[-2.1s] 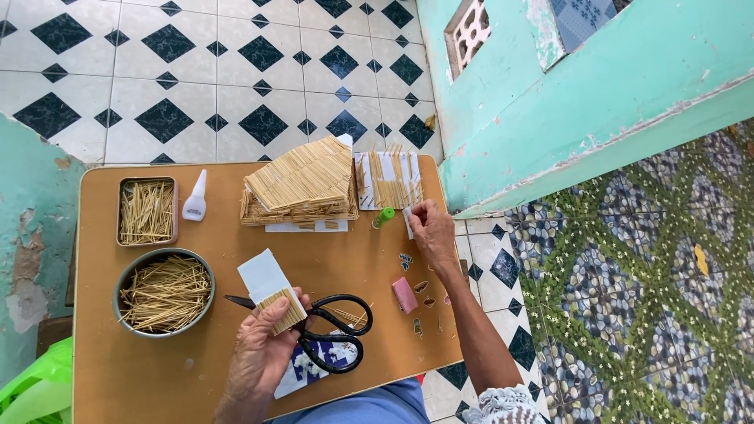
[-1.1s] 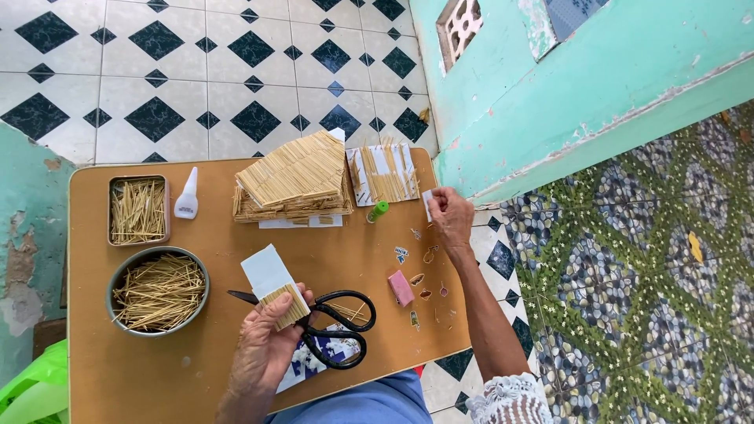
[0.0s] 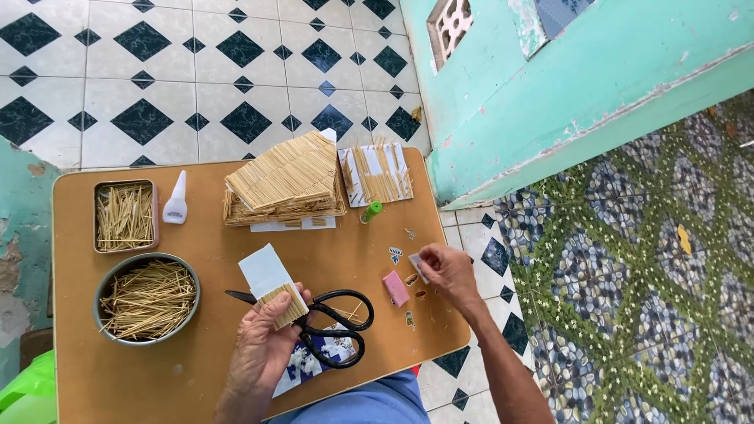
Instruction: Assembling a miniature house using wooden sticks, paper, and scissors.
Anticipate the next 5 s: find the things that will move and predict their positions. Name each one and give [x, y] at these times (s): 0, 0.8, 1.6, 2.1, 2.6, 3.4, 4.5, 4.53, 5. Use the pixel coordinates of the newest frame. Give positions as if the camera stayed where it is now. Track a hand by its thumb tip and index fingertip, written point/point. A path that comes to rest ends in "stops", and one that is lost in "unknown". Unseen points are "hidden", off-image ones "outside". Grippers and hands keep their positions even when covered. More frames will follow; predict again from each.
black scissors: [302, 317] [303, 320] [291, 321] [305, 311] [309, 313] [323, 310] [396, 275] [390, 276] [382, 281]
folded paper-backed stick panel: [277, 292] [276, 293] [265, 296] [280, 285] [287, 287] [315, 283] [336, 293] stops
white paper scrap with thin tail: [418, 267] [423, 280] [423, 161] [423, 220] [428, 239] [438, 274] stops
left hand: [285, 297]/[287, 285] [286, 300]/[290, 287] [273, 301]/[274, 288] [288, 291]/[288, 278] [295, 293]/[296, 279] [323, 292]/[324, 280] [351, 309]/[350, 298] [352, 310]/[351, 300] [329, 302]/[329, 305]
right hand: [417, 262]/[420, 261] [428, 279]/[428, 280] [424, 158]/[427, 165] [426, 221]/[428, 221] [462, 205]/[462, 208] [455, 251]/[455, 251] [365, 302]/[383, 252] [360, 302]/[379, 253] [344, 301]/[367, 257]

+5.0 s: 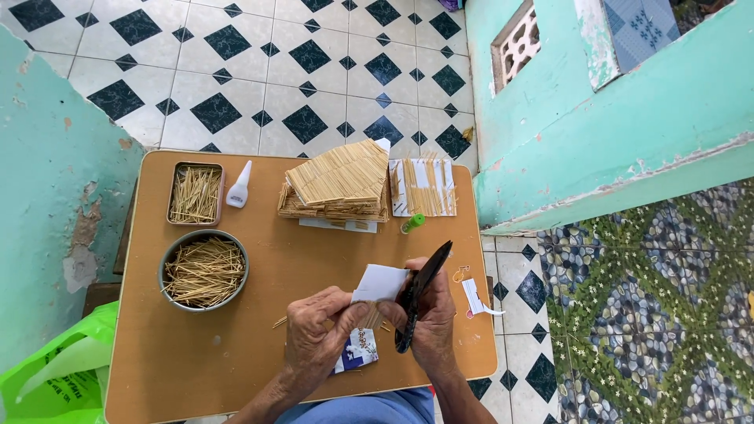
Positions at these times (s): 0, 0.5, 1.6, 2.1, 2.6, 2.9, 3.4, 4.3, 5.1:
black scissors: [419, 292] [432, 288] [398, 287] [390, 296] [387, 304] [391, 306] [396, 312] [410, 325] [410, 319]
folded paper-backed stick panel: [375, 299] [364, 293] [367, 301] [364, 312] [366, 324] [370, 323] [378, 327] [380, 338] [377, 336]
left hand: [367, 303]/[366, 306] [358, 307]/[360, 301] [362, 315]/[360, 281] [362, 319]/[362, 287] [370, 328]/[373, 303] [373, 328]/[379, 316] [390, 334]/[384, 333] [390, 340]/[385, 335] [395, 347]/[361, 356]
right hand: [379, 305]/[407, 267] [395, 300]/[426, 264] [384, 299]/[399, 268] [378, 312]/[388, 273] [375, 317]/[387, 280] [381, 319]/[391, 283] [384, 327]/[396, 288] [392, 338]/[405, 299] [386, 331]/[400, 291]

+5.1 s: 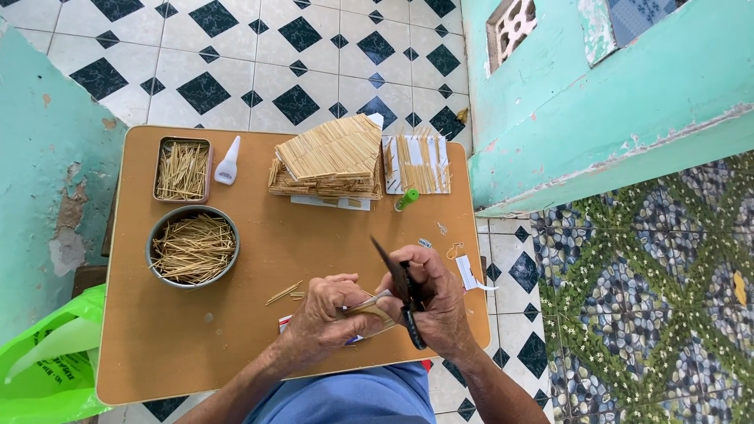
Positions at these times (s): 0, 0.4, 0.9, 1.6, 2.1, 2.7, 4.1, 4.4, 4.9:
black scissors: [402, 290] [431, 288] [409, 281] [430, 296] [424, 311] [425, 309] [425, 318] stops
folded paper-backed stick panel: [369, 307] [364, 294] [362, 295] [356, 292] [362, 292] [366, 293] [368, 298] stops
left hand: [387, 319]/[353, 328] [373, 300]/[358, 310] [374, 304]/[377, 296] [364, 291]/[360, 297] [370, 290]/[355, 304] [374, 294]/[369, 301] [376, 298]/[372, 306] [376, 298]/[357, 310] [374, 300]/[352, 312]
right hand: [378, 301]/[392, 262] [406, 313]/[416, 266] [382, 296]/[398, 257] [423, 329]/[407, 273] [429, 357]/[401, 294] [430, 355]/[400, 296] [417, 349]/[400, 300] [416, 350]/[403, 300] [413, 352]/[404, 306]

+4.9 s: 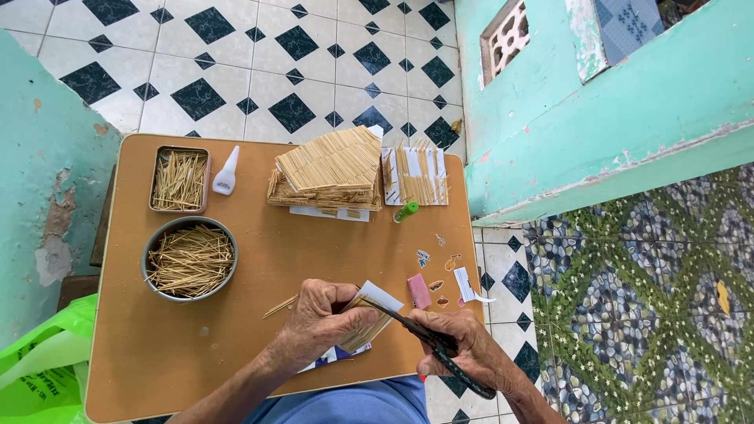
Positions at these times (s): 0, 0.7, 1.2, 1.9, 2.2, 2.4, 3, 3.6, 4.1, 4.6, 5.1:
black scissors: [425, 333] [423, 334] [422, 336] [417, 336] [412, 334] [412, 334] [417, 339] [419, 340] [424, 343] [461, 308] [429, 296]
folded paper-backed stick panel: [368, 318] [370, 318] [369, 321] [369, 325] [367, 326] [366, 327] [372, 332] [374, 335] [372, 336] [367, 313] [369, 308]
short white paper strip: [382, 296] [384, 299] [382, 299] [383, 303] [384, 302] [384, 302] [394, 308] [399, 310] [409, 300] [416, 251] [416, 251]
left hand: [375, 315]/[353, 326] [379, 317]/[364, 327] [376, 318]/[354, 329] [380, 319]/[375, 327] [379, 322]/[379, 324] [379, 324]/[384, 321] [386, 330]/[388, 333] [391, 332]/[388, 338] [390, 330]/[383, 338] [380, 303]/[375, 309] [379, 301]/[365, 316]
right hand: [415, 368]/[404, 320] [426, 379]/[399, 319] [413, 370]/[396, 325] [404, 371]/[394, 321] [401, 370]/[390, 327] [400, 371]/[392, 328] [410, 372]/[396, 335] [406, 371]/[396, 336] [411, 361]/[405, 348] [442, 328]/[434, 298] [388, 308]/[409, 277]

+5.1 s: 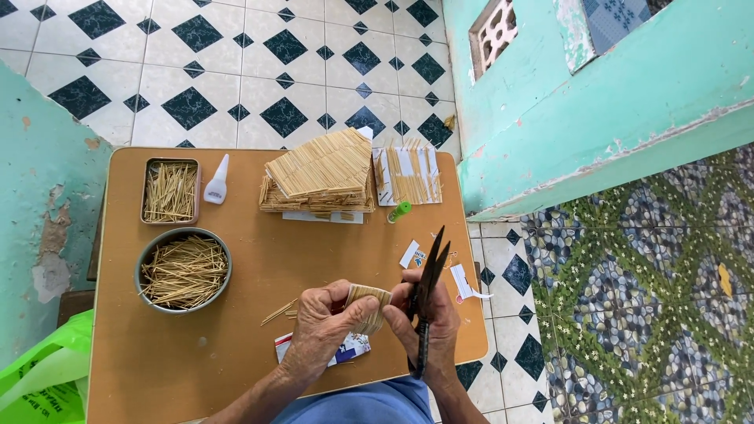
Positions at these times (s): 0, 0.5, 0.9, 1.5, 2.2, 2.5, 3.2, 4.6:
black scissors: [425, 294] [413, 276] [419, 277] [418, 281] [407, 279] [401, 281] [410, 280] [398, 293]
folded paper-backed stick panel: [366, 310] [356, 316] [349, 302] [357, 308] [355, 321] [357, 321] [338, 327] [305, 306]
left hand: [376, 302]/[363, 318] [369, 300]/[369, 292] [362, 291]/[361, 285] [369, 306]/[365, 288] [360, 307]/[365, 308] [360, 314]/[360, 299] [328, 333]/[338, 297] [327, 316]/[317, 295]
right hand: [385, 308]/[404, 277] [375, 292]/[390, 260] [385, 293]/[393, 264] [383, 297]/[395, 262] [372, 299]/[383, 263] [364, 301]/[376, 265] [370, 304]/[382, 271] [355, 297]/[376, 272]

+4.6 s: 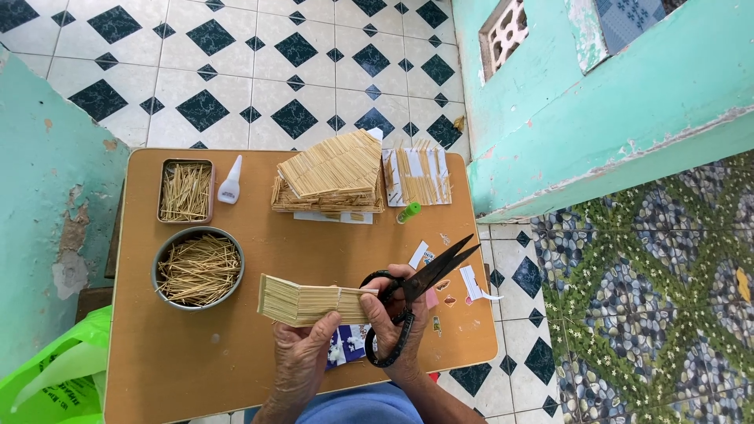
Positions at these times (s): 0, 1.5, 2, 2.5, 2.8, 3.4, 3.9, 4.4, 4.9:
black scissors: [408, 292] [414, 298] [472, 297] [392, 296] [431, 294] [463, 288] [456, 296] stops
folded paper-backed stick panel: [316, 304] [300, 297] [294, 293] [293, 295] [299, 287] [307, 293] [313, 295] [302, 294] [302, 293]
white paper scrap with thin tail: [471, 283] [471, 283] [471, 283] [471, 283] [471, 283] [471, 283] [470, 272] [418, 258] [412, 259]
left hand: [338, 315]/[328, 294] [315, 304]/[302, 280] [309, 298]/[291, 275] [309, 301]/[303, 286] [316, 296]/[307, 278] [321, 299]/[317, 280] [327, 303]/[323, 283] [314, 302]/[307, 280] [314, 300]/[306, 277]
right hand: [365, 296]/[387, 272] [394, 304]/[409, 267] [464, 318]/[490, 274] [404, 325]/[409, 278] [431, 332]/[452, 297] [445, 317]/[472, 291] [472, 283]/[476, 276] [426, 261]/[428, 260] [415, 244]/[412, 241]

